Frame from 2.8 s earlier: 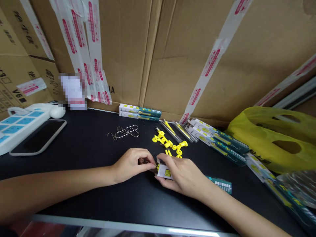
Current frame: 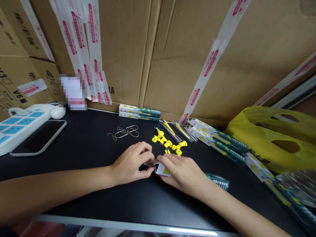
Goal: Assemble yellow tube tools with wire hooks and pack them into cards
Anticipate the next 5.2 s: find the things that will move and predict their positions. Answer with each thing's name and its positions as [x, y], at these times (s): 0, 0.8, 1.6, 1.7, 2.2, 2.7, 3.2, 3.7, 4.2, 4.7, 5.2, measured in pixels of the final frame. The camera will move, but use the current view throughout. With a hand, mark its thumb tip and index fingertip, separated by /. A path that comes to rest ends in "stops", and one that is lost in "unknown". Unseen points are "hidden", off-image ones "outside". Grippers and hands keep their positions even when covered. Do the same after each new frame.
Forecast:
white and teal product box: [191, 176] [190, 177] [190, 176] [190, 176] [189, 176] [189, 177] [187, 176] [169, 161] [163, 155] [160, 151] [156, 147]
left hand: [151, 167]/[152, 163] [155, 177]/[156, 172] [157, 170]/[146, 172] [158, 171]/[148, 173] [158, 172]/[145, 175] [161, 187]/[149, 181] [159, 173]/[147, 172] [145, 143]/[139, 149] [140, 136]/[134, 143] [137, 134]/[132, 141] [134, 132]/[130, 138]
right hand: [162, 173]/[159, 165] [160, 174]/[159, 167] [161, 173]/[159, 166] [160, 174]/[160, 167] [159, 174]/[159, 169] [156, 180]/[159, 172] [157, 175]/[157, 168] [162, 165]/[163, 156] [162, 163]/[171, 155] [166, 161]/[176, 153] [166, 159]/[175, 152]

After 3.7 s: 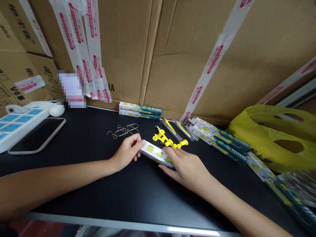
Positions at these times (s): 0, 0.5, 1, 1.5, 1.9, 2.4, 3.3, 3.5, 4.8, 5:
white and teal product box: [170, 160] [164, 154] [161, 150] [157, 146] [156, 142] [156, 139] [140, 116] stops
yellow tube tool: [169, 126] [169, 126] [169, 126] [169, 126] [169, 126] [169, 126] hidden hidden [172, 114] [158, 131]
left hand: [146, 141]/[140, 147] [140, 135]/[135, 142] [138, 133]/[133, 139] [134, 131]/[130, 137] [131, 129]/[128, 134] [132, 128]/[129, 134] [122, 112]/[122, 115] [123, 115]/[122, 114] [128, 123]/[133, 119] [142, 144]/[148, 137]
right hand: [162, 164]/[164, 155] [163, 162]/[172, 154] [166, 160]/[177, 152] [167, 157]/[175, 151] [167, 151]/[174, 145] [167, 149]/[175, 141] [154, 121]/[154, 115] [150, 121]/[149, 116] [177, 118]/[179, 118] [164, 134]/[166, 134]

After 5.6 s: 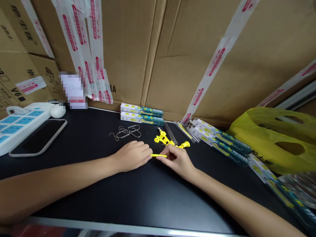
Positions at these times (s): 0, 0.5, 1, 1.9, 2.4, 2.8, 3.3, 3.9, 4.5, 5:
yellow tube tool: [156, 155] [151, 158] [151, 159] [151, 158] [151, 156] [153, 159] [152, 157] [152, 162] [152, 167] [151, 156]
yellow plastic cap: [157, 140] [157, 140] [157, 140] [159, 140] [156, 155] [157, 159] [156, 157] [155, 157] [148, 165] [147, 156]
left hand: [151, 158]/[147, 158] [148, 159]/[148, 161] [150, 160]/[147, 161] [151, 160]/[148, 160] [151, 158]/[149, 158] [150, 160]/[147, 162] [150, 159]/[147, 160] [150, 157]/[146, 158] [153, 171]/[153, 160] [151, 158]/[155, 153]
right hand: [157, 159]/[162, 160] [172, 141]/[171, 142] [156, 141]/[156, 139] [161, 141]/[160, 138] [159, 158]/[158, 154] [158, 163]/[157, 160] [157, 164]/[154, 158] [153, 160]/[155, 156] [149, 167]/[153, 167] [156, 160]/[159, 150]

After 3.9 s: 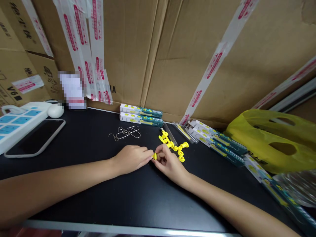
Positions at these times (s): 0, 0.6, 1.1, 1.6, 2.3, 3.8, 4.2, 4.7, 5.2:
yellow tube tool: [152, 162] [152, 167] [152, 157] [151, 156] [153, 163] [150, 160] [146, 149] [145, 148] [148, 158]
yellow plastic cap: [155, 157] [149, 165] [147, 156] hidden hidden hidden hidden hidden hidden
bent wire hook: [118, 136] [118, 136] [118, 136] [118, 136] [118, 136] [158, 152] [155, 151] [152, 153] [152, 153]
left hand: [150, 157]/[146, 159] [153, 171]/[153, 160] [151, 158]/[155, 153] [145, 157]/[150, 159] [154, 165]/[156, 163] [155, 169]/[153, 161] [153, 154]/[149, 154] [149, 151]/[148, 154] [150, 160]/[147, 162]
right hand: [153, 160]/[155, 156] [149, 168]/[153, 167] [156, 160]/[159, 150] [169, 139]/[171, 142] [140, 139]/[139, 136] [156, 148]/[161, 147] [158, 148]/[163, 150] [154, 154]/[158, 155] [152, 156]/[154, 161]

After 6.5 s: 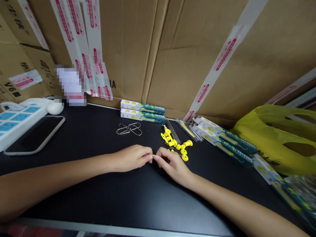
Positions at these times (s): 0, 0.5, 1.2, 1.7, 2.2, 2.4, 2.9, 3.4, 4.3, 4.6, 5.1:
bent wire hook: [154, 156] [154, 157] hidden hidden hidden hidden hidden [153, 163] [154, 162] stops
left hand: [153, 157]/[150, 165] [151, 159]/[147, 166] [152, 158]/[146, 165] [150, 159]/[148, 167] [151, 161]/[148, 168] [152, 163]/[147, 169] [152, 162]/[149, 169] [154, 162]/[149, 169] stops

